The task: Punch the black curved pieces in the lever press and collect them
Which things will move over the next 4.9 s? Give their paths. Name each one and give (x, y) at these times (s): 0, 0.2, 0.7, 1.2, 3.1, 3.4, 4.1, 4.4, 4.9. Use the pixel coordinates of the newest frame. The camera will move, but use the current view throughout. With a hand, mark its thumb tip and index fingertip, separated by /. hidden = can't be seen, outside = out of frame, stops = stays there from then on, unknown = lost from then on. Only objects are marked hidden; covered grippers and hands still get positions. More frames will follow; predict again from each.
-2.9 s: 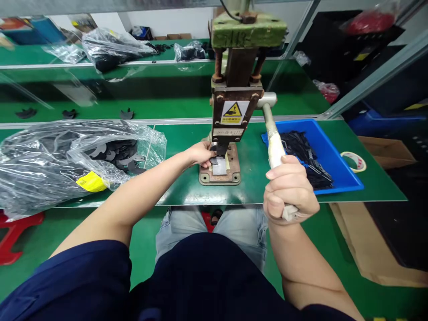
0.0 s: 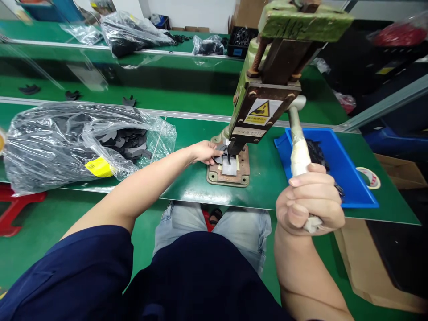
tape-wrapped press lever: (300, 157) (304, 155) outside stops
black curved piece: (229, 155) (229, 155) (221, 164) (233, 188) (191, 101) stops
black curved piece: (219, 152) (220, 153) (209, 163) (216, 188) (191, 101) stops
thin black strip: hidden hidden hidden hidden hidden hidden (299, 202) (253, 210) (247, 209)
left hand: (226, 155)/(219, 156) (225, 154)/(219, 156) (219, 163)/(207, 167) (231, 185)/(217, 186) (200, 133)/(199, 146) (204, 157)/(202, 159) (231, 187)/(234, 176) (234, 204)/(238, 196) (235, 202)/(230, 201)
right hand: (295, 205)/(292, 208) (308, 204)/(300, 205) (262, 165)/(271, 154) (227, 184)/(227, 181) (312, 181)/(316, 173) (300, 179)/(305, 175) (273, 194)/(274, 188) (241, 202)/(241, 196) (239, 204)/(232, 198)

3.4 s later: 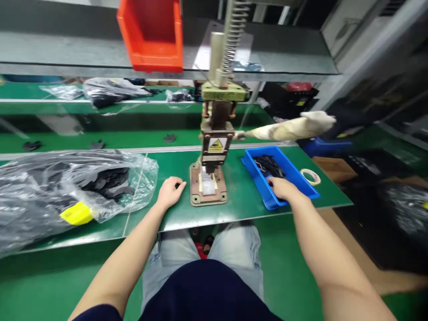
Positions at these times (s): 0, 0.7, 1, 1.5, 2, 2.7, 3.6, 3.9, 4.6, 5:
tape-wrapped press lever: (284, 130) (284, 130) (284, 130) (284, 130) (287, 131) (265, 161) (267, 161) (263, 161) (246, 169) (247, 169)
thin black strip: hidden (244, 199) (215, 211) (214, 212) (204, 180) stops
left hand: (185, 183)/(184, 185) (209, 204)/(209, 194) (213, 218)/(215, 210) (214, 215)/(211, 217) (202, 179)/(200, 179) (204, 179)/(205, 176) (201, 178)/(204, 180) (201, 179)/(205, 181) (162, 178)/(165, 174) (121, 192)/(128, 185)
right hand: (265, 187)/(268, 183) (241, 202)/(241, 197) (219, 216)/(218, 210) (218, 217)/(211, 213) (269, 166)/(267, 140) (267, 177)/(270, 186) (268, 178)/(269, 185) (268, 182)/(268, 187) (246, 206)/(250, 209) (246, 204)/(252, 209)

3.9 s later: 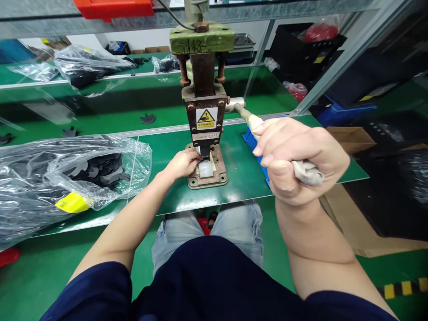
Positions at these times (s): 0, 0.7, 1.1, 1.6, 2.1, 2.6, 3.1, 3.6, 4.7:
tape-wrapped press lever: (262, 130) (247, 144) (248, 144) (246, 146) (247, 146) (247, 149) (248, 149) (249, 150) (248, 145)
black curved piece: hidden hidden (124, 174) (129, 172) (138, 161) (183, 160) (197, 157) (201, 157) (202, 158)
left hand: (198, 160)/(203, 162) (156, 162)/(159, 158) (117, 179)/(124, 171) (126, 179)/(131, 170) (135, 165)/(138, 162) (184, 162)/(181, 161) (204, 156)/(196, 157) (207, 159)/(202, 157) (116, 177)/(118, 169)
right hand: (269, 162)/(269, 167) (244, 189)/(250, 192) (244, 187)/(251, 192) (243, 189)/(251, 192) (244, 188)/(251, 192) (245, 189)/(250, 193) (246, 191)/(250, 194) (245, 190)/(249, 193) (246, 186)/(253, 189)

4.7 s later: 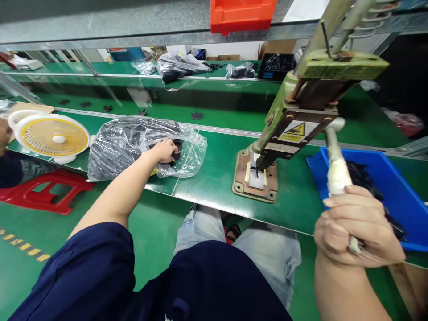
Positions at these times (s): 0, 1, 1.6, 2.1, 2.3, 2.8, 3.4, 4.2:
tape-wrapped press lever: (338, 176) (343, 181) (344, 180) (344, 180) (344, 179) (342, 180) outside outside
black curved piece: (257, 169) (257, 169) (257, 169) (257, 169) (257, 169) (257, 169) (257, 169) (253, 196)
black curved piece: (177, 153) (239, 166) (250, 165) (251, 167) (252, 166) (251, 167) (246, 168) (235, 191)
left hand: (174, 160)/(176, 154) (243, 165)/(236, 167) (251, 166)/(245, 167) (253, 168)/(245, 168) (254, 169)/(245, 169) (255, 170)/(249, 171) (254, 168)/(251, 169) (250, 191)/(237, 191)

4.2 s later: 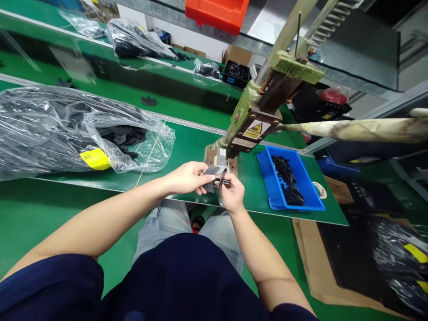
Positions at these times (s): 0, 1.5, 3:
black curved piece: (221, 183) (192, 129) (193, 110)
black curved piece: (211, 177) (194, 128) (193, 110)
left hand: (221, 178)/(208, 179) (197, 128)/(193, 131) (229, 187)/(229, 179)

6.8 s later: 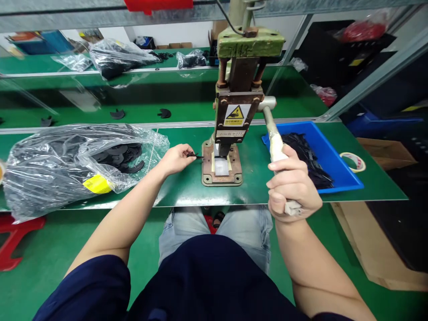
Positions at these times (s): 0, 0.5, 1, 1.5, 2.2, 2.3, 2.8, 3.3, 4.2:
tape-wrapped press lever: (277, 150) (275, 151) (274, 150) (276, 151) (279, 145) (280, 146) (279, 149) (279, 150) (328, 92)
black curved piece: (193, 155) (208, 155) (213, 155) (218, 157) stops
black curved piece: hidden hidden hidden hidden (135, 164) (136, 165) (187, 153) (211, 155) (209, 158)
left hand: (195, 159)/(191, 156) (214, 152)/(211, 152) (220, 154)/(210, 156) (222, 158)/(217, 155) (136, 169)/(134, 159) (135, 173)/(135, 163) (191, 155)/(185, 156) (215, 156)/(209, 158) (216, 157)/(208, 160)
right hand: (272, 193)/(270, 196) (271, 194)/(271, 196) (271, 194)/(271, 197) (272, 192)/(271, 196) (272, 193)/(272, 190) (272, 192)/(272, 191) (271, 189)/(271, 193) (269, 191)/(270, 194) (345, 131)/(397, 66)

